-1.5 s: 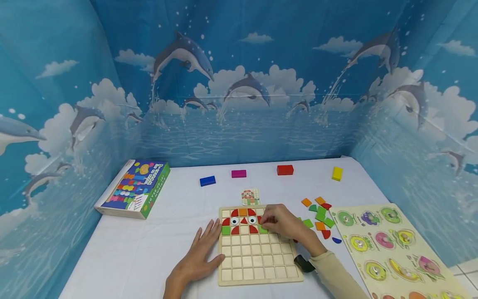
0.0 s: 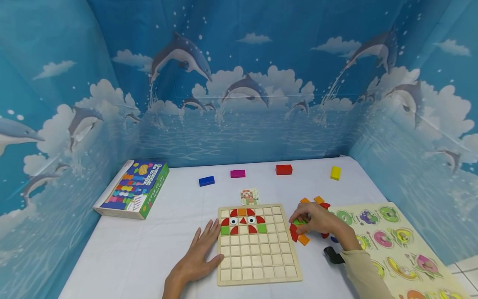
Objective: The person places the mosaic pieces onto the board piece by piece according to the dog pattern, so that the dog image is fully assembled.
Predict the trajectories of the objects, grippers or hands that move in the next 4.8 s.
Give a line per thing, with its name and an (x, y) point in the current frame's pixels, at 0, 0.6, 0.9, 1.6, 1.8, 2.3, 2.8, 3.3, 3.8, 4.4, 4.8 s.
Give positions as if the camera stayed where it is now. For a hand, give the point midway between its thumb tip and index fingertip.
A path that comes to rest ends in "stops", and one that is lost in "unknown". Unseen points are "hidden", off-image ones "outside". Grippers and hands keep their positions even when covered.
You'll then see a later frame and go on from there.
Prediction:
red quarter-circle tile: (294, 228) (294, 228) (294, 225) (264, 230) (253, 233) (231, 240) (228, 241) (227, 239) stops
right hand: (299, 228) (301, 228) (302, 227) (269, 234) (257, 236) (239, 242) (236, 241) (236, 239) (233, 240) stops

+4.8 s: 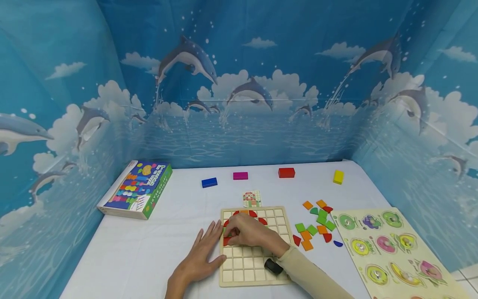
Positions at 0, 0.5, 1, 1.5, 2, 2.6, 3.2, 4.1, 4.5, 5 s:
red quarter-circle tile: (297, 241) (297, 241) (297, 241) (297, 241) (297, 241) (296, 236) (287, 231) (238, 241) stops
right hand: (234, 241) (234, 242) (234, 240) (273, 226) (301, 238) (302, 238) (293, 233) (244, 238) stops

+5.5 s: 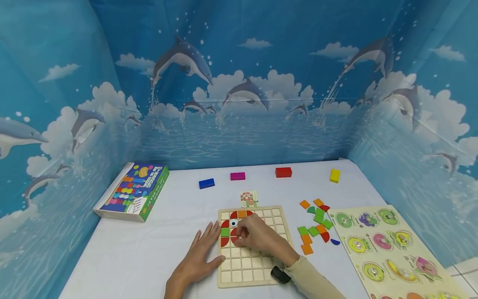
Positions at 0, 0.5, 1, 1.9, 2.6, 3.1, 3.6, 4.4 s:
orange square tile: (305, 204) (305, 204) (305, 204) (305, 204) (305, 204) (302, 205) (288, 208) (247, 239)
right hand: (243, 241) (269, 221) (305, 219) (321, 225) (313, 205) (311, 207) (297, 208) (255, 237)

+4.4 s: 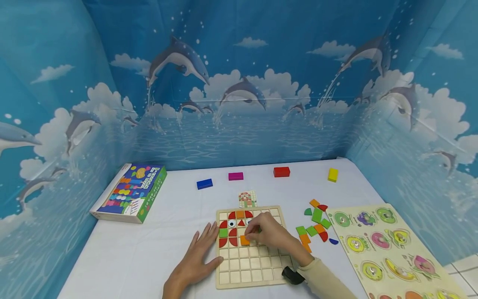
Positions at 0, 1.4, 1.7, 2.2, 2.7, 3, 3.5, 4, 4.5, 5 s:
right hand: (253, 238) (247, 228) (247, 229) (253, 223) (261, 231) (247, 230) (240, 231) (267, 214) (262, 216) (267, 219)

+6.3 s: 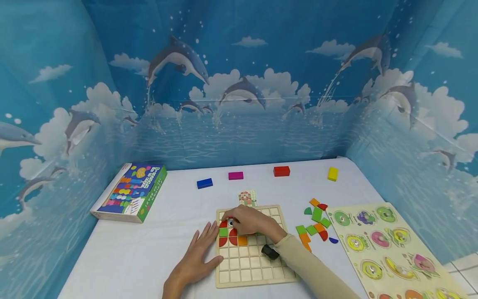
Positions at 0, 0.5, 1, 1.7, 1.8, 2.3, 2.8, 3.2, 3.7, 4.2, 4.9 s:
red quarter-circle tile: (323, 207) (323, 207) (323, 207) (323, 207) (323, 207) (323, 206) (322, 203) (291, 203) (263, 224) (256, 235) (256, 235)
right hand: (235, 221) (283, 207) (321, 220) (323, 222) (325, 217) (331, 207) (330, 208) (298, 208) (269, 226) (265, 239) (257, 237)

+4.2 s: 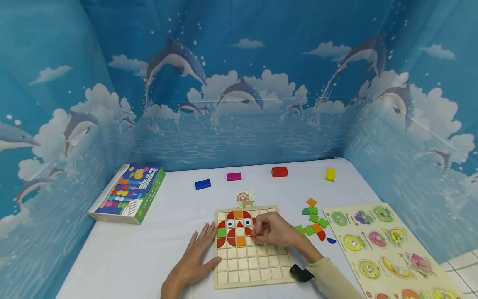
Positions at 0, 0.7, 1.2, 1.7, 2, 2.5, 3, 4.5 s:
right hand: (262, 239) (255, 237) (258, 236) (256, 239) (257, 240) (255, 239) (258, 231) (330, 235)

